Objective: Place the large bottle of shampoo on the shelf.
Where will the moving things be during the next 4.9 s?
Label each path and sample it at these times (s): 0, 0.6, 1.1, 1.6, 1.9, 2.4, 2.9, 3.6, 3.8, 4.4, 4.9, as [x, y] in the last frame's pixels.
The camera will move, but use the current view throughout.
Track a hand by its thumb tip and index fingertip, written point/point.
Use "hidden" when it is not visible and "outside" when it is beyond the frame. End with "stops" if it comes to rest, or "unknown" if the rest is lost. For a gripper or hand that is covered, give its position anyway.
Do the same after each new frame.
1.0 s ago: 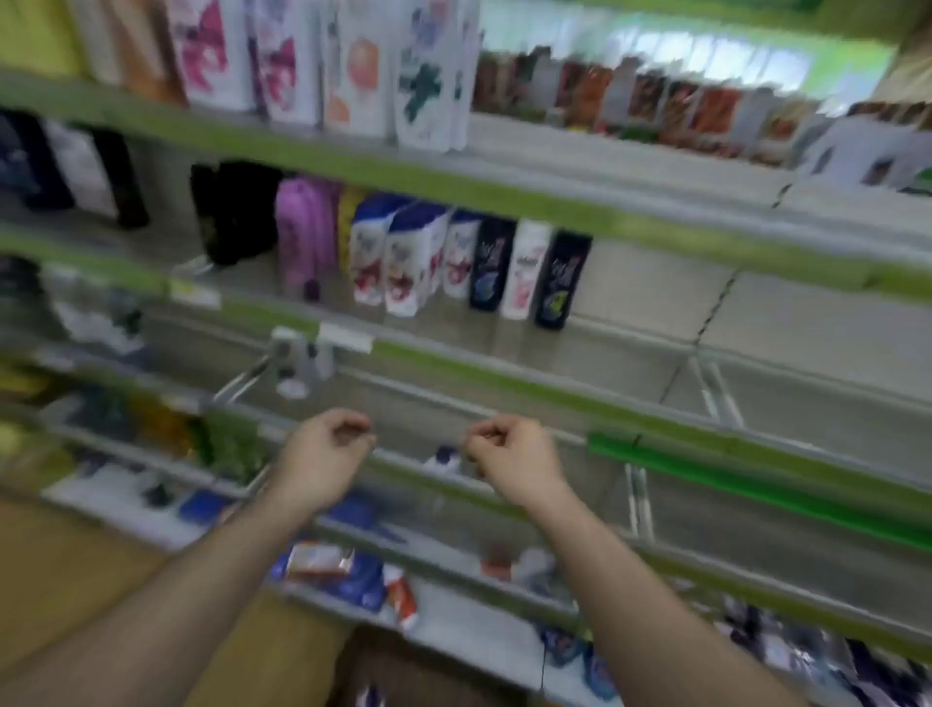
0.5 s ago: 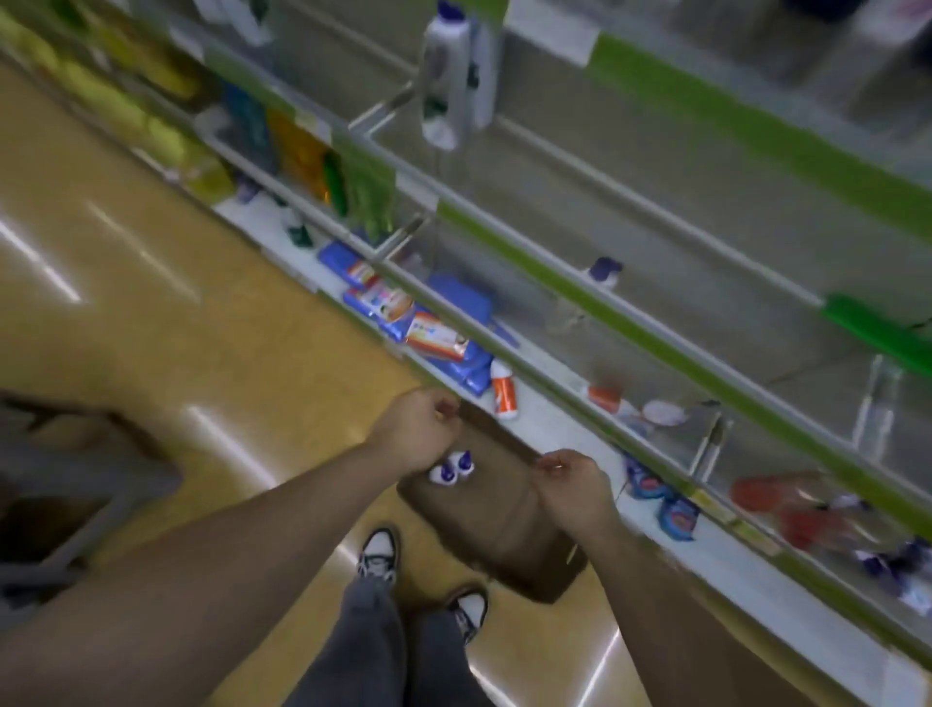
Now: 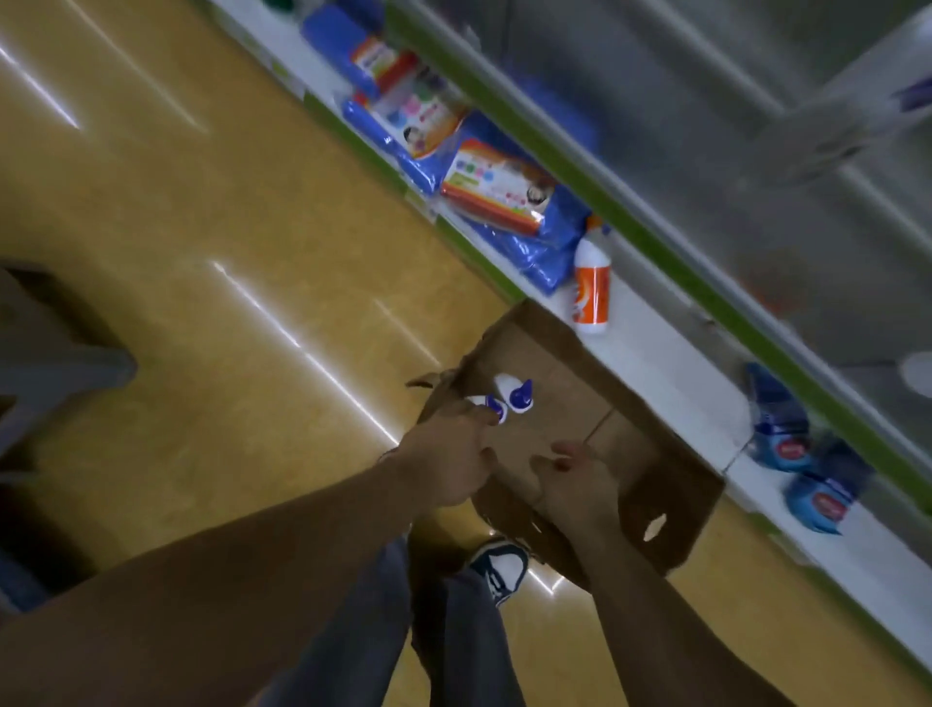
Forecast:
white shampoo bottle with blue pump and lemon label: [513, 392] [517, 385] [565, 365] hidden hidden hidden hidden hidden hidden hidden hidden
left hand: [492, 444]/[496, 422] [503, 397]/[508, 366] [549, 389]/[562, 332] unknown
right hand: [541, 458]/[546, 446] [517, 384]/[534, 391] [577, 358]/[602, 361] unknown

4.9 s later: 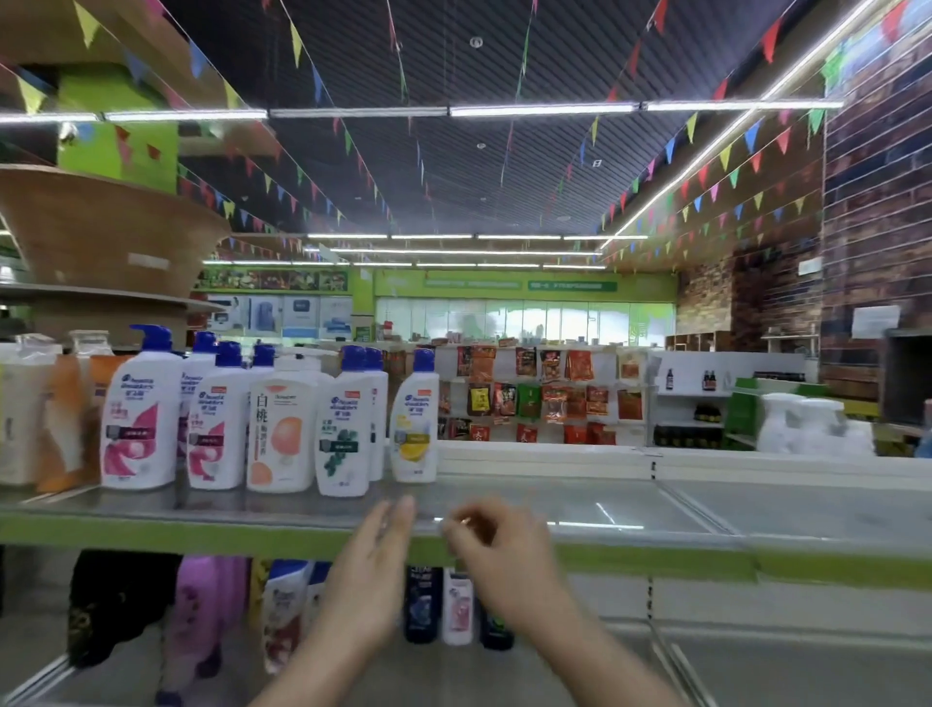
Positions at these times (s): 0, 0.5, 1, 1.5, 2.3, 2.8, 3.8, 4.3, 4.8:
white shampoo bottle with blue pump and lemon label: outside outside outside outside outside outside [425, 454] [404, 421] [398, 426]
left hand: [409, 492]/[402, 484] outside outside outside outside outside [411, 434]/[403, 415] [379, 408]/[389, 391] [381, 432]/[386, 416]
right hand: [441, 524]/[442, 536] outside outside outside outside outside [421, 406]/[449, 377] [390, 420]/[415, 396] [393, 424]/[404, 405]

